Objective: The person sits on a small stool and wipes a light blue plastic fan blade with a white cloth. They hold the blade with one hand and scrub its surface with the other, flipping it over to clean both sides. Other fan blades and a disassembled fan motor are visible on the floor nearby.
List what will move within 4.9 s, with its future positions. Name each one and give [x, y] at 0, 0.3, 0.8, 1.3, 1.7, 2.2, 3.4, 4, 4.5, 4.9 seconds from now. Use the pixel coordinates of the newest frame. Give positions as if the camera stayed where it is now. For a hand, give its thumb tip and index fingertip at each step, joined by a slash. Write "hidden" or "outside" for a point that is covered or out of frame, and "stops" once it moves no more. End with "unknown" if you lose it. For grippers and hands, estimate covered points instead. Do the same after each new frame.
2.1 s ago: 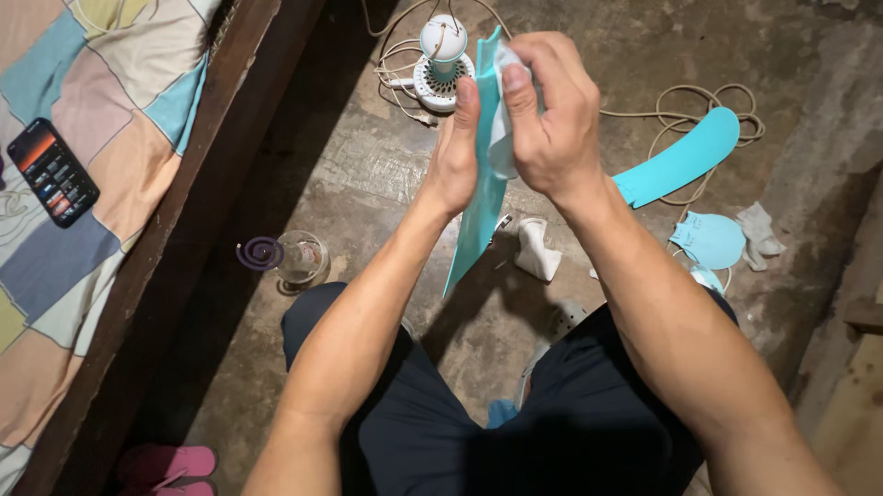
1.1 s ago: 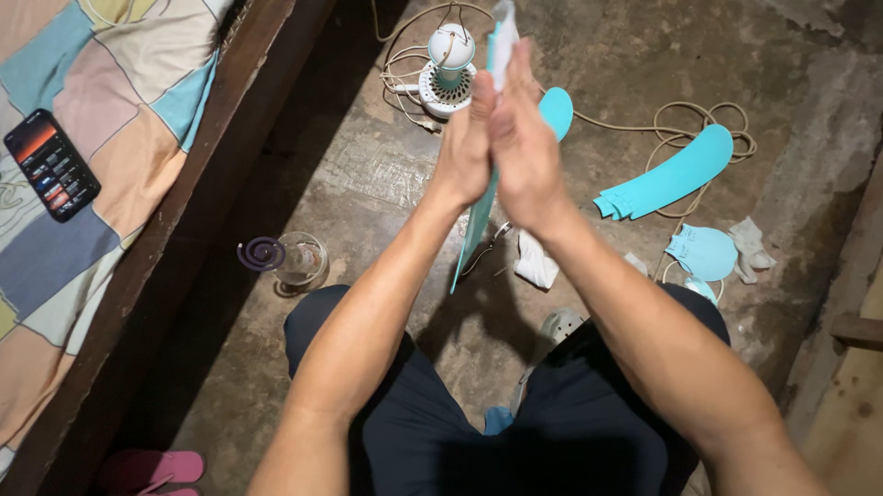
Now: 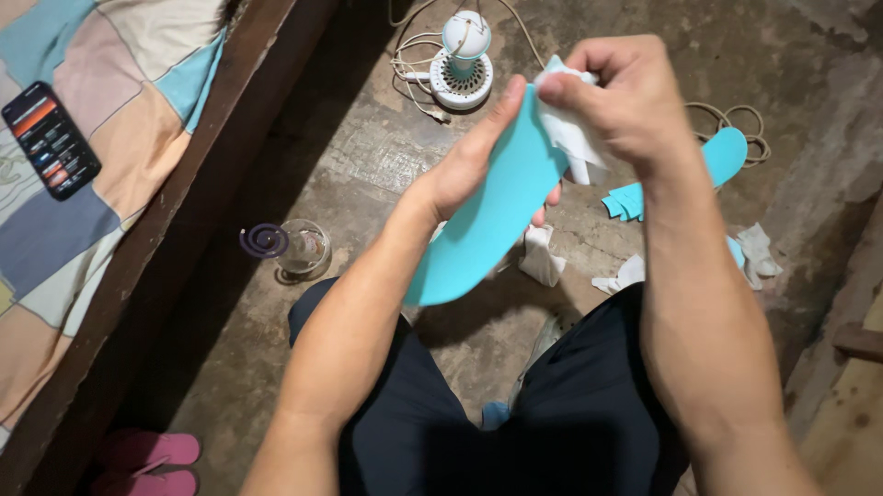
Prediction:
light blue plastic fan blade: [502, 193] [503, 192] [505, 195] [505, 199] [509, 204] [495, 176] [418, 96] [444, 160] [440, 160] [370, 82]
white wiping cloth: [570, 127] [590, 126] [590, 128] [583, 121] [629, 126] [605, 60] [425, 159] [471, 41] [457, 60] [405, 154]
left hand: [513, 70]/[566, 161] [508, 73]/[569, 145] [508, 78]/[568, 161] [501, 85]/[576, 173] [502, 95]/[585, 155] [460, 54]/[564, 105] [314, 22]/[427, 17] [406, 35]/[482, 40] [407, 27]/[484, 27] [216, 20]/[351, 9]
right hand: [536, 83]/[554, 97] [568, 101]/[557, 86] [562, 99]/[552, 87] [555, 108]/[548, 92] [602, 108]/[580, 85] [654, 12]/[590, 10] [429, 212]/[415, 188] [461, 144]/[435, 82] [458, 146]/[437, 84] [432, 228]/[403, 184]

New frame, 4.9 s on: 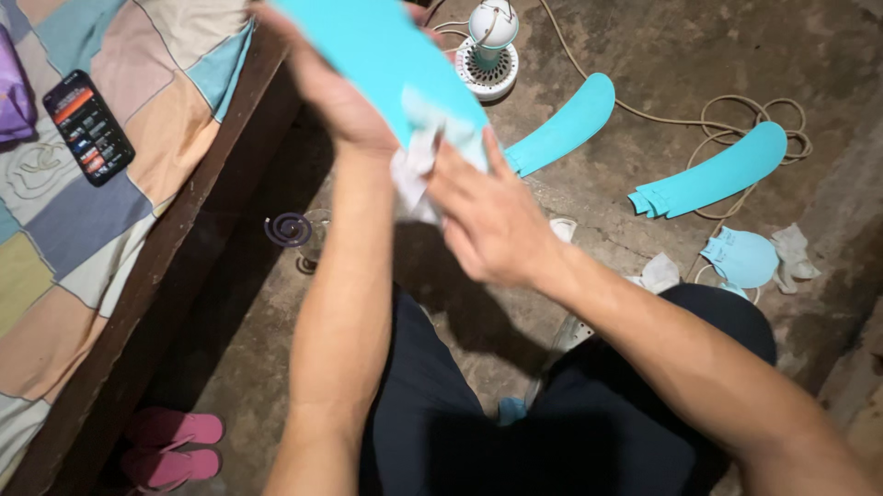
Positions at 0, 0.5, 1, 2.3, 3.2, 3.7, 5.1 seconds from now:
light blue plastic fan blade: [400, 80] [413, 67] [402, 77] [408, 22] [639, 27] outside outside
white wiping cloth: [430, 152] [454, 111] [472, 144] [544, 108] [768, 27] outside outside
left hand: [254, 17]/[384, 7] [303, 29]/[424, 14] [278, 42]/[399, 6] [216, 9]/outside [515, 102]/[506, 2] [552, 44]/outside [568, 90]/[544, 12]
right hand: [454, 227]/[428, 182] [450, 193]/[441, 124] [456, 224]/[458, 156] [557, 78]/[546, 71] outside outside outside

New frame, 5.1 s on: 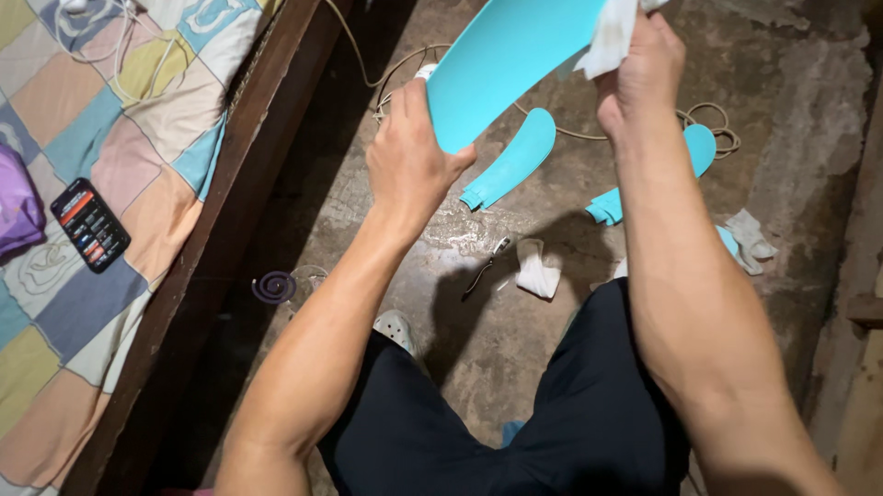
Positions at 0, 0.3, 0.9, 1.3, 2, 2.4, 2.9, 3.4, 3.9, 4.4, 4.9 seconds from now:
light blue plastic fan blade: [521, 41] [498, 28] [496, 49] [485, 40] [490, 47] [473, 53] [473, 53] [486, 74] [476, 53] [477, 72] [409, 43]
white wiping cloth: [610, 34] [470, 118] [564, 56] [464, 113] [471, 110] [453, 139] [449, 128] [593, 43] [433, 131] [595, 44] [513, 80]
left hand: [467, 143]/[426, 89] [471, 127]/[412, 80] [453, 146]/[407, 91] [458, 139]/[407, 72] [462, 148]/[433, 128] [462, 136]/[435, 140] [448, 142]/[430, 144] [427, 161]/[411, 160] [435, 151]/[416, 144] [408, 165]/[397, 157] [379, 118]/[354, 84]
right hand: outside [479, 95]/[471, 95] [567, 38]/[559, 41] [474, 87]/[465, 88] [492, 79]/[485, 86] [455, 122]/[451, 123] [470, 96]/[468, 105] outside [456, 97]/[458, 119] outside/[635, 12] [537, 61]/[525, 56]

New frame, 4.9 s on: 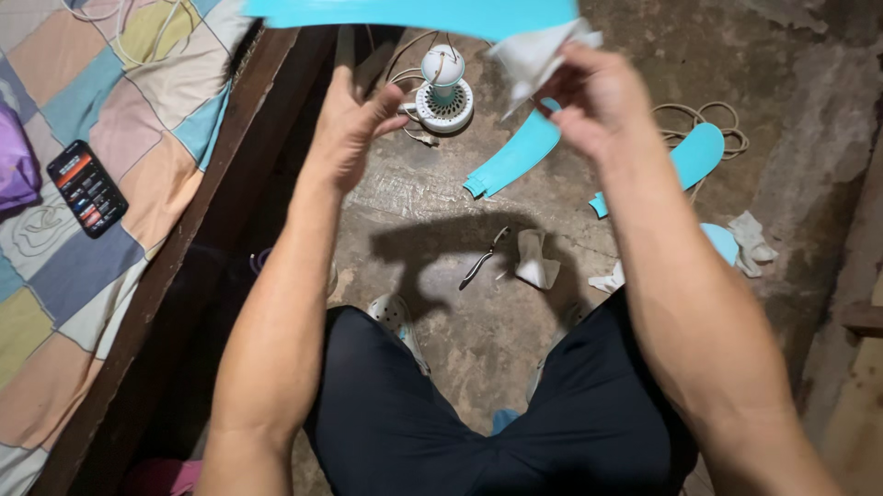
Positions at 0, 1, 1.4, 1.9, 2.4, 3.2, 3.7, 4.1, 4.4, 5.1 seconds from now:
light blue plastic fan blade: [428, 11] [408, 93] [408, 97] [398, 99] [461, 155] [465, 142] [480, 151] [480, 151] [473, 154] [471, 146]
white wiping cloth: [535, 58] [482, 135] [517, 65] [434, 91] [473, 54] [490, 50] [560, 95] [557, 86] [564, 96] [555, 85]
left hand: [393, 89]/[367, 52] [299, 22]/[423, 33] [282, 27]/[436, 41] [284, 23]/[423, 32] [431, 51]/[502, 47] [433, 75]/[502, 128] [467, 81]/[521, 138] [465, 76]/[519, 133] [462, 78]/[519, 146] [447, 69]/[513, 129]
right hand: [564, 37]/[550, 32] [477, 121]/[472, 118] [523, 64]/[520, 46] [422, 170]/[423, 95] [461, 123]/[493, 39] [487, 74]/[500, 10] [545, 51]/[534, 55] [552, 35]/[541, 64] [550, 57]/[544, 67] [578, 41]/[556, 48]

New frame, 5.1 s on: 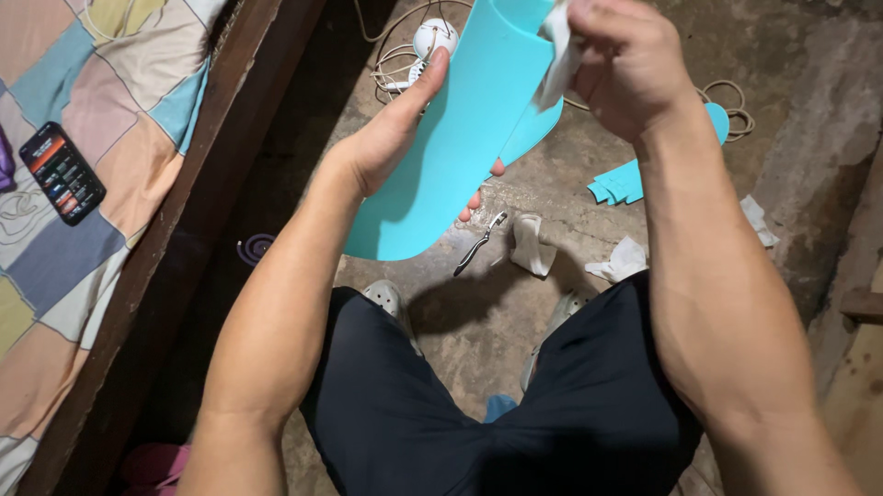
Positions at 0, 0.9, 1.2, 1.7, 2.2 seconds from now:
white wiping cloth: [557, 58] [586, 35] [572, 29] [578, 32] [563, 40]
left hand: [440, 40]/[512, 107] [456, 43]/[519, 134] [451, 42]/[504, 145] [428, 17]/[513, 109] [447, 47]/[501, 144]
right hand: [583, 8]/[559, 16] outside [571, 25]/[560, 26] outside/[613, 23] [565, 39]/[549, 39]

